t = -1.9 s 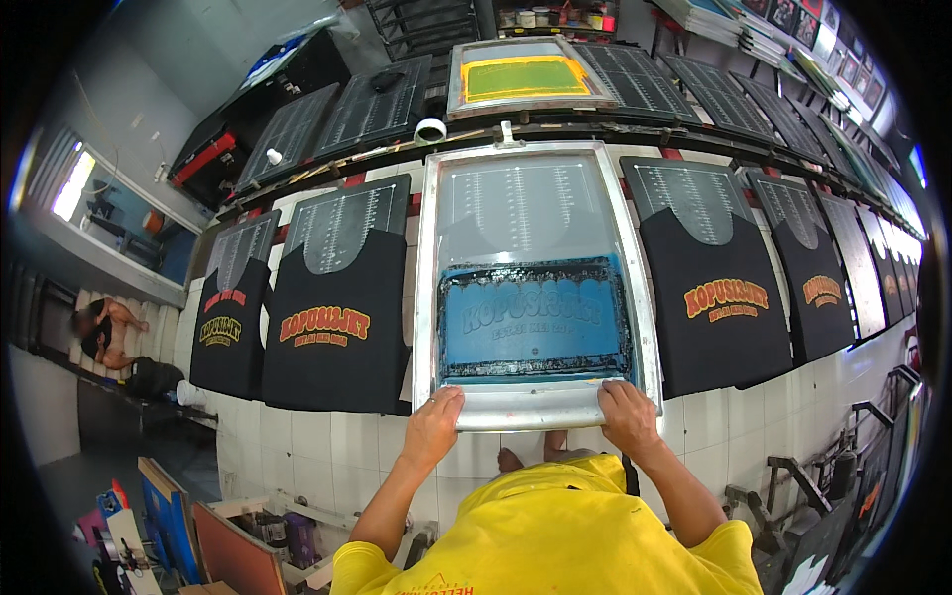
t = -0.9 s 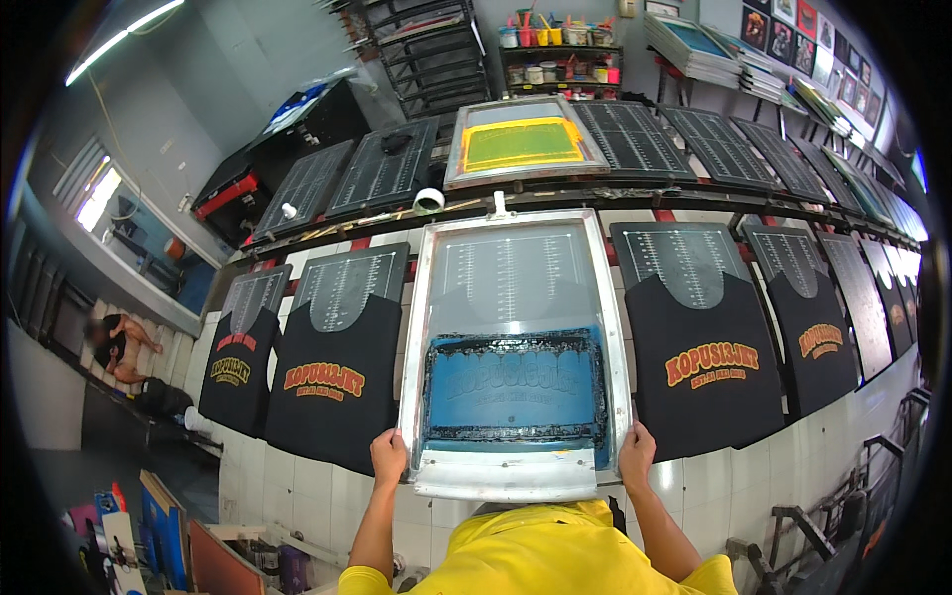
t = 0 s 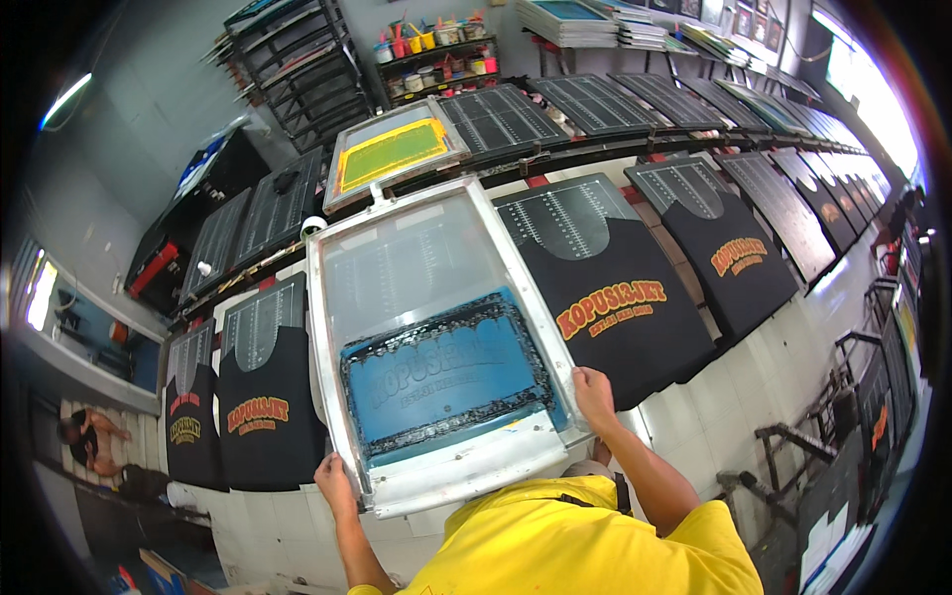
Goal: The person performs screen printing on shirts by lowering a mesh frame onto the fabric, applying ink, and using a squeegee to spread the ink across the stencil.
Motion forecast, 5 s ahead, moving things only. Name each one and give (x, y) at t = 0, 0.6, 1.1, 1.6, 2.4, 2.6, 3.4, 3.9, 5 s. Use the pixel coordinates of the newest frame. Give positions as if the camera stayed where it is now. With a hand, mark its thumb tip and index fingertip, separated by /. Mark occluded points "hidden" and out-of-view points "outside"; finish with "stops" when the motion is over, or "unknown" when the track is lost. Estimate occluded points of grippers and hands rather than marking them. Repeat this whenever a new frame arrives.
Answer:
aluminium screen printing frame with blue stencil: (431, 330) (595, 292) (587, 282) stops
squeegee with silver metal handle: (470, 470) (639, 413) (628, 389) (629, 392) (635, 389) (633, 384) (603, 269) (624, 325) (623, 332)
left hand: (335, 453)/(338, 451) (516, 414)/(512, 410) (508, 390)/(504, 389) (509, 391)/(508, 392) (613, 435)/(617, 436) (638, 429)/(637, 429) (643, 400)/(648, 428) (638, 403)/(643, 431) (557, 363)/(560, 350)
right hand: (576, 368)/(574, 376) (716, 321)/(713, 334) (701, 305)/(700, 319) (700, 308)/(699, 318) (681, 386)/(665, 368) (678, 374)/(661, 362) (627, 273)/(624, 258) (647, 324)/(645, 313) (678, 314)/(673, 308)

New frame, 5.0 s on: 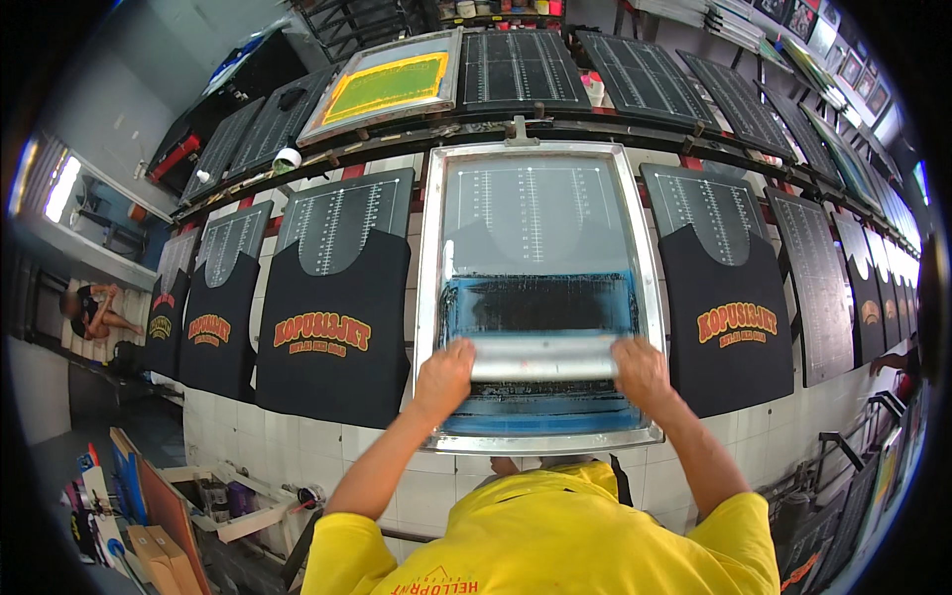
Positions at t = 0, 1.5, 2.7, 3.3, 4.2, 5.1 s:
aluminium screen printing frame with blue stencil: (538, 286) (538, 286) (538, 286) (538, 286) (535, 287) (665, 295)
squeegee with silver metal handle: (541, 361) (534, 317) (538, 355) (545, 432) (536, 430) (676, 436)
left hand: (458, 367)/(467, 354) (448, 316)/(458, 307) (446, 363)/(462, 341) (460, 446)/(470, 421) (406, 379)/(406, 386) (538, 405)/(538, 409)
right hand: (624, 364)/(618, 356) (613, 321)/(613, 306) (620, 361)/(620, 351) (597, 454)/(608, 421) (658, 370)/(656, 365) (756, 368)/(752, 359)

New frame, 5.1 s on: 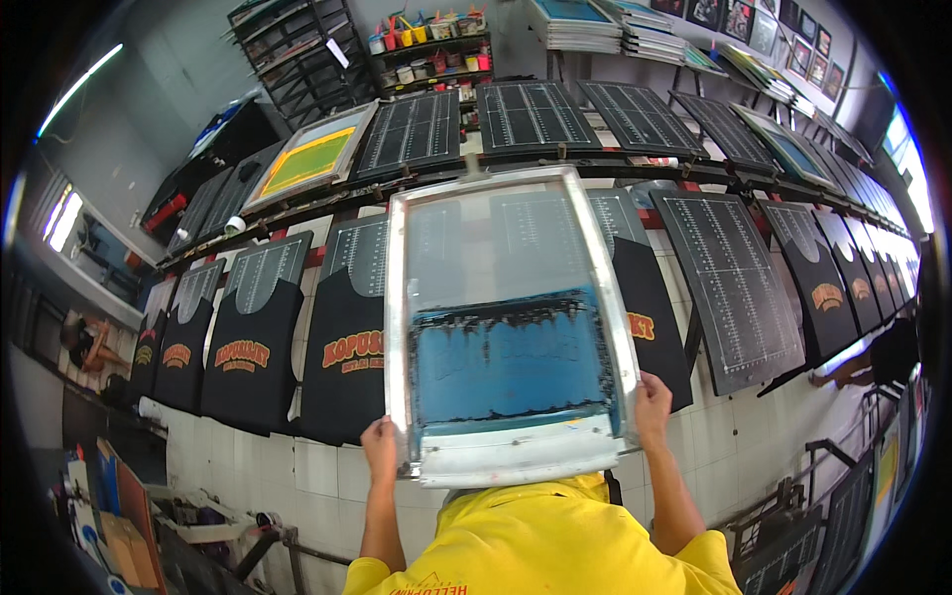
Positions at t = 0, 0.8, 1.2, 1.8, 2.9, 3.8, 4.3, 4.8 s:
aluminium screen printing frame with blue stencil: (503, 315) (580, 298) stops
squeegee with silver metal handle: (518, 454) (605, 420) stops
left hand: (386, 418)/(393, 423) (474, 390)/(473, 399) (474, 391)/(473, 401) (483, 386)/(477, 403) (468, 430)/(483, 420) (425, 423)/(447, 416) (432, 423)/(451, 422) (461, 415)/(475, 403)
right hand: (640, 383)/(637, 374) (700, 357)/(697, 349) (698, 358)/(695, 352) (702, 357)/(699, 349) (693, 336)/(715, 337) (708, 349)/(731, 351) (704, 351)/(727, 352) (688, 347)/(715, 349)

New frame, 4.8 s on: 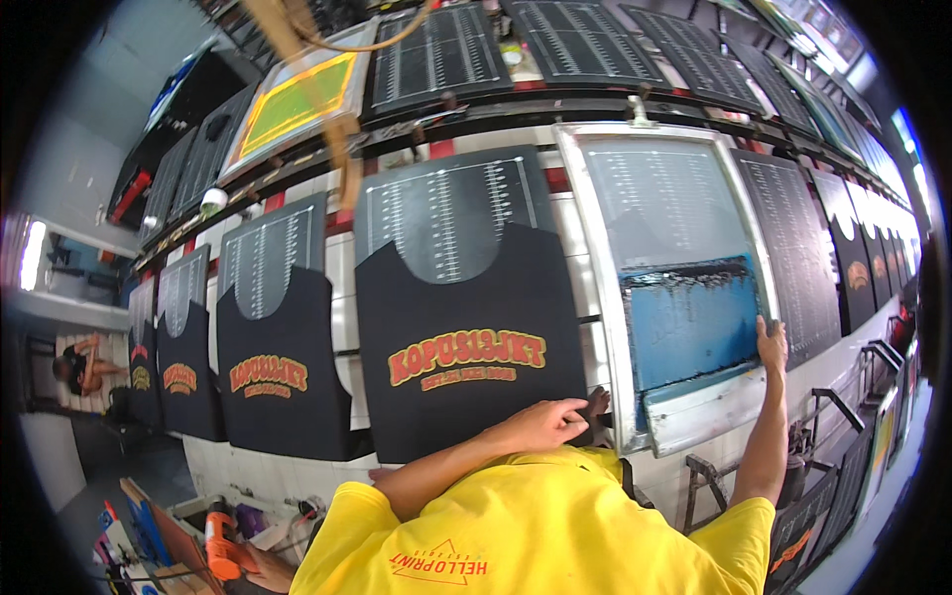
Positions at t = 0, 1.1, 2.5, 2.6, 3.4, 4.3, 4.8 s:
squeegee with silver metal handle: (712, 412) (720, 412) (704, 311) (713, 347) (722, 386) (717, 376) (700, 311)
left hand: (584, 427)/(586, 404) (659, 464)/(647, 469) (692, 414)/(687, 436) (692, 413)/(687, 436) (658, 411)/(662, 390) (645, 400)/(650, 382) (632, 324)/(639, 312)
right hand: (758, 319)/(776, 320) (730, 425)/(729, 400) (722, 314)/(725, 300) (729, 347)/(733, 335) (759, 367)/(757, 355) (760, 363)/(758, 355) (741, 309)/(742, 299)

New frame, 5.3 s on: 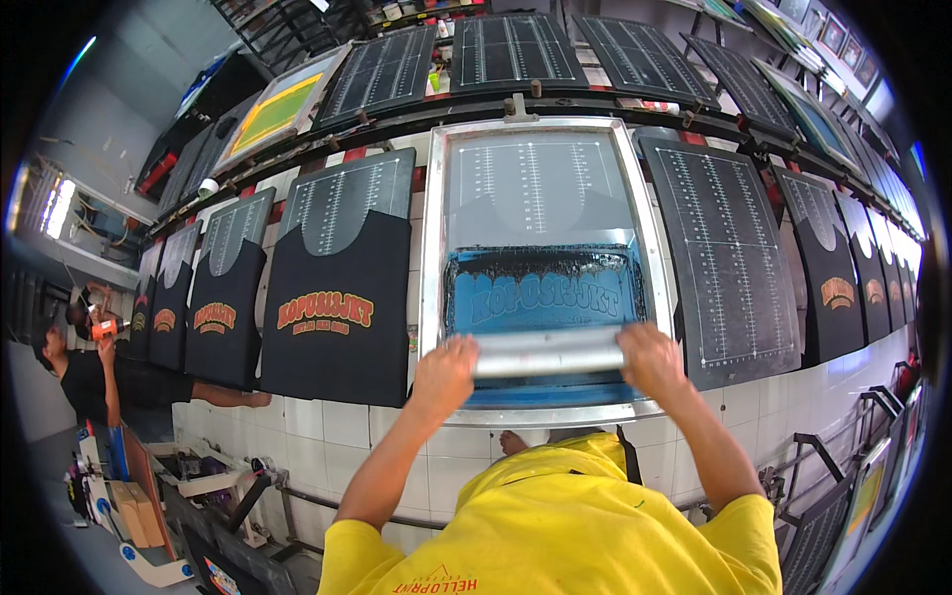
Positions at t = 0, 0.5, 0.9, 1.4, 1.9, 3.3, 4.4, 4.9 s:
aluminium screen printing frame with blue stencil: (541, 259) (541, 259) (541, 259) (541, 259) (542, 262) (604, 248) (814, 274) (812, 266)
squeegee with silver metal handle: (546, 356) (544, 305) (545, 292) (549, 410) (545, 410) (603, 406) (817, 377) (821, 359)
left hand: (461, 365)/(472, 346) (462, 312)/(473, 296) (462, 297)/(471, 284) (471, 419)/(479, 398) (426, 380)/(413, 362) (436, 346)/(443, 352) (769, 331)/(763, 328) (776, 332)/(769, 332)
right hand: (632, 354)/(626, 345) (623, 312)/(621, 300) (622, 296)/(623, 289) (608, 424)/(618, 397) (669, 365)/(675, 349) (721, 342)/(717, 330) (853, 341)/(852, 335) (854, 321)/(851, 316)

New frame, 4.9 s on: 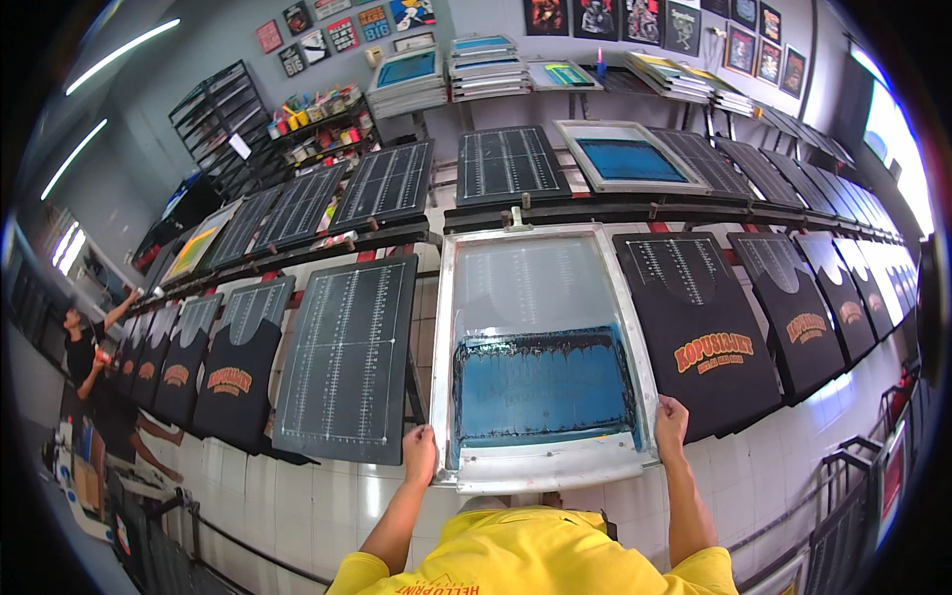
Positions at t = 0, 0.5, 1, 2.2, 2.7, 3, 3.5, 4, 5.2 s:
squeegee with silver metal handle: (549, 466) (546, 461) (541, 465) (545, 438) (540, 333) (547, 377) (552, 442) (553, 447) (538, 399)
left hand: (427, 427)/(432, 427) (427, 422)/(431, 423) (429, 423)/(432, 430) (550, 474)/(563, 485) (551, 479)/(549, 504) (551, 479)/(546, 503) (544, 489)/(535, 501) (487, 458)/(489, 443) (468, 414)/(477, 398)
right hand: (660, 405)/(657, 398) (655, 398)/(654, 391) (650, 403)/(648, 395) (582, 445)/(575, 429) (569, 344)/(566, 329) (574, 383)/(571, 369) (583, 446)/(578, 435) (621, 438)/(612, 422) (610, 397)/(605, 391)

